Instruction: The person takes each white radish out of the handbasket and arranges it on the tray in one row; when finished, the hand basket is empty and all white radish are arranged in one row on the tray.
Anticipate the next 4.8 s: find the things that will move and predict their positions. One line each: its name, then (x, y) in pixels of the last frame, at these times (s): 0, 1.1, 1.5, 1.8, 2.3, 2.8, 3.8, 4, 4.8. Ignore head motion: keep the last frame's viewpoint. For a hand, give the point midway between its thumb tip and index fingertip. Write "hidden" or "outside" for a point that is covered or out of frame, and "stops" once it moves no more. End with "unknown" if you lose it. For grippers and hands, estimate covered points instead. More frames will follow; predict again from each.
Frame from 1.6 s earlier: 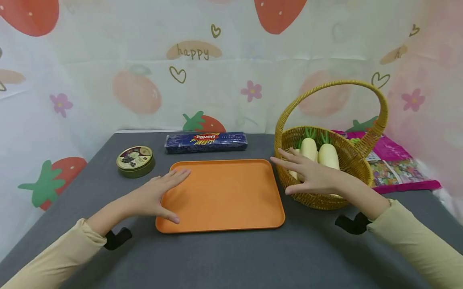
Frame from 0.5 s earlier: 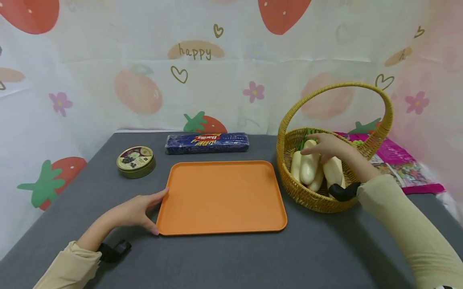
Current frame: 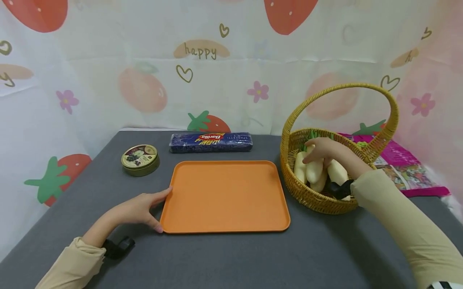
white radish with green top: (314, 164) (320, 165) (321, 174) (323, 185) (318, 211) (281, 194) (224, 180) (215, 183) (190, 200)
right hand: (296, 151) (304, 147) (306, 153) (306, 163) (297, 183) (267, 172) (217, 161) (208, 164) (184, 180)

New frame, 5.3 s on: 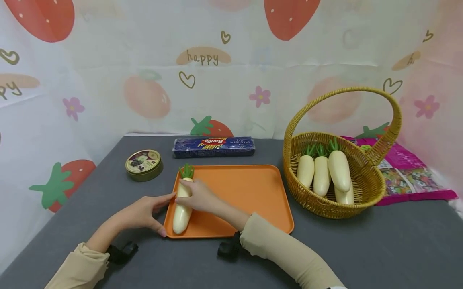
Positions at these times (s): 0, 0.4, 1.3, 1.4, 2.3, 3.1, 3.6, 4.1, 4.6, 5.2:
right hand: (178, 186) (179, 187) (233, 172) (253, 162) (325, 129) (318, 151) (319, 157) (317, 149) (319, 149) (316, 153)

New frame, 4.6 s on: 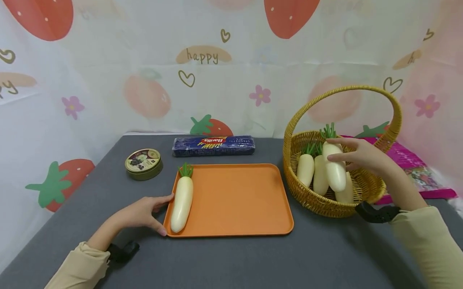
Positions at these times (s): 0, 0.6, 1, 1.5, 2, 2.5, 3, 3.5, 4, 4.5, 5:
white radish with green top: (334, 165) (331, 173) (327, 185) (323, 200) (288, 208) (243, 196) (228, 195) (220, 193) (212, 198) (206, 201) (201, 206)
right hand: (319, 148) (316, 152) (310, 163) (303, 177) (269, 185) (231, 175) (219, 175) (212, 174) (204, 178) (199, 182) (194, 187)

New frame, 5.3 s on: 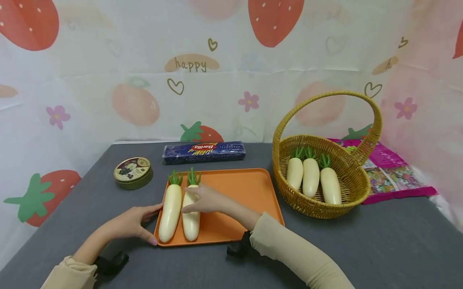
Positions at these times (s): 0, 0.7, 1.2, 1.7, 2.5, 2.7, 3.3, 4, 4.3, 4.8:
right hand: (184, 195) (185, 194) (193, 190) (224, 175) (292, 147) (303, 143) (309, 138) (309, 167) (311, 171) (312, 172)

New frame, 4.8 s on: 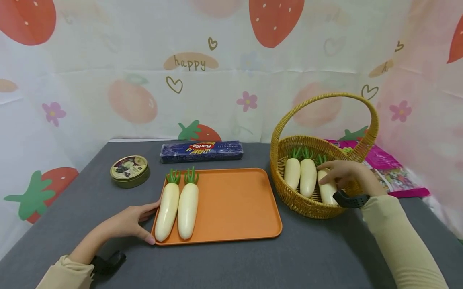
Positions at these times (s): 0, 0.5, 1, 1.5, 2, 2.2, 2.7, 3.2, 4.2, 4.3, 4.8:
white radish with green top: (327, 186) (323, 172) (318, 167) (314, 176) (309, 191) (309, 198) (303, 215) (275, 213) (224, 203) (223, 204) (215, 208)
right hand: (310, 172) (308, 157) (307, 148) (302, 154) (297, 166) (295, 173) (286, 188) (260, 190) (216, 183) (214, 183) (206, 187)

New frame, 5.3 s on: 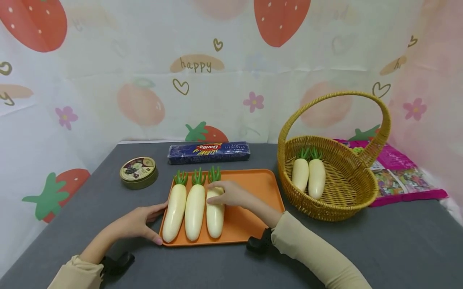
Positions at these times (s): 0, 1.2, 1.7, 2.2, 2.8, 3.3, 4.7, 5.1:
white radish with green top: (316, 178) (316, 178) (316, 178) (316, 178) (316, 178) (317, 180) (317, 167) (313, 182)
right hand: (206, 191) (264, 172) (301, 142) (303, 135) (301, 148) (301, 163) (305, 146) (300, 157)

